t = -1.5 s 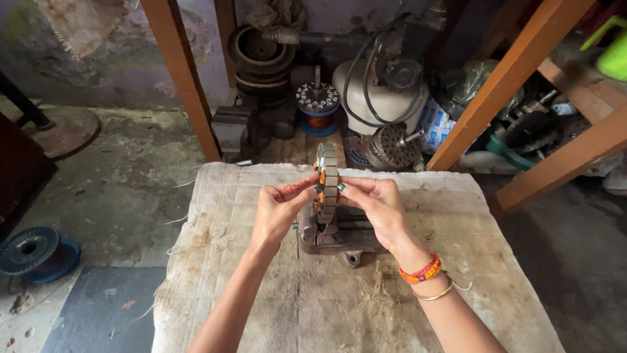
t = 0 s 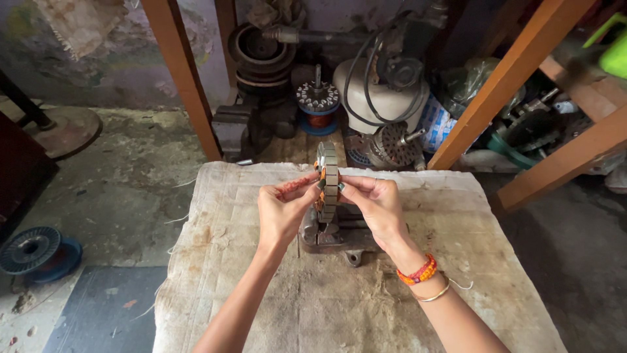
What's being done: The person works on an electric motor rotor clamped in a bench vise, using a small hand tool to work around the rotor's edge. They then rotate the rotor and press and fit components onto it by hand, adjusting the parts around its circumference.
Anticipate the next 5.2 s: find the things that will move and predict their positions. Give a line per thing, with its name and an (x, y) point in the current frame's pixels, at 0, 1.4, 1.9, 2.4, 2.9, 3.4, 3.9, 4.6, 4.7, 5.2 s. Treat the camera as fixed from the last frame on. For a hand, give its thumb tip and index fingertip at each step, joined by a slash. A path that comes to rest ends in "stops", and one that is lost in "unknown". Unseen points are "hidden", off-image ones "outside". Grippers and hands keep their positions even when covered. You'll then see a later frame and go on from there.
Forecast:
round slotted motor rotor with copper windings and shaft: (327, 182) (328, 180) (334, 180) (333, 179) (331, 180) (329, 180) (327, 177) (326, 195) (325, 200) (325, 208)
left hand: (317, 187)/(316, 174) (304, 176)/(304, 162) (327, 197)/(326, 157) (328, 201)/(317, 156) (329, 200)/(315, 153) (343, 205)/(311, 142) (329, 213)/(312, 135) (326, 244)/(319, 147) (325, 251)/(319, 154) (320, 257)/(325, 162)
right hand: (343, 187)/(336, 177) (350, 171)/(342, 165) (360, 168)/(353, 157) (370, 172)/(361, 166) (368, 182)/(358, 174) (370, 185)/(361, 178) (341, 185)/(344, 191) (348, 200)/(343, 188) (347, 204)/(343, 193) (347, 211)/(345, 199)

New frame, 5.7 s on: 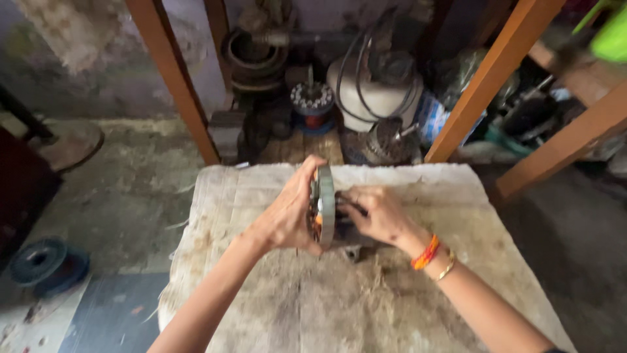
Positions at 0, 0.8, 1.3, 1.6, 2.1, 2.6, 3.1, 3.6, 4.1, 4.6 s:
round slotted motor rotor with copper windings and shaft: (324, 204) (325, 196) (330, 195) (335, 190) (339, 188) (340, 187) (338, 188) (333, 188) stops
left hand: (321, 250)/(321, 157) (324, 263)/(272, 179) (330, 239)/(302, 188) (306, 232)/(289, 200) (312, 236)/(301, 216) (314, 234)/(308, 216) (311, 237)/(305, 207) (299, 206)/(298, 178) (325, 202)/(326, 187) (323, 199)/(322, 185)
right hand: (345, 205)/(340, 194) (372, 203)/(367, 182) (352, 205)/(346, 192) (356, 201)/(352, 191) (373, 210)/(367, 201) (371, 210)/(364, 201) (369, 213)/(361, 204) (374, 187)/(365, 180) (361, 188)/(357, 182) (343, 189)/(338, 186)

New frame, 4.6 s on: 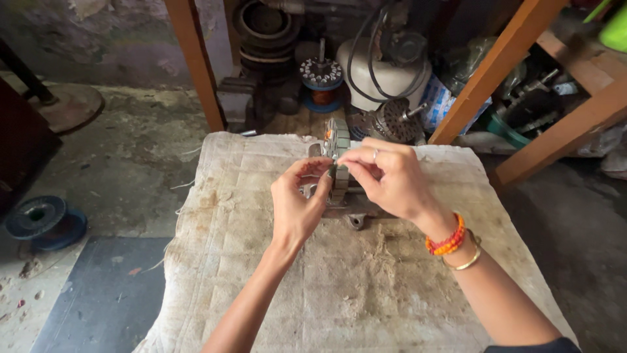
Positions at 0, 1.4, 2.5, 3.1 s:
left hand: (327, 174)/(327, 160) (331, 160)/(333, 148) (334, 181)/(331, 166) (330, 181)/(329, 160)
right hand: (349, 162)/(344, 159) (374, 158)/(367, 151) (386, 173)/(383, 151) (356, 183)/(354, 163)

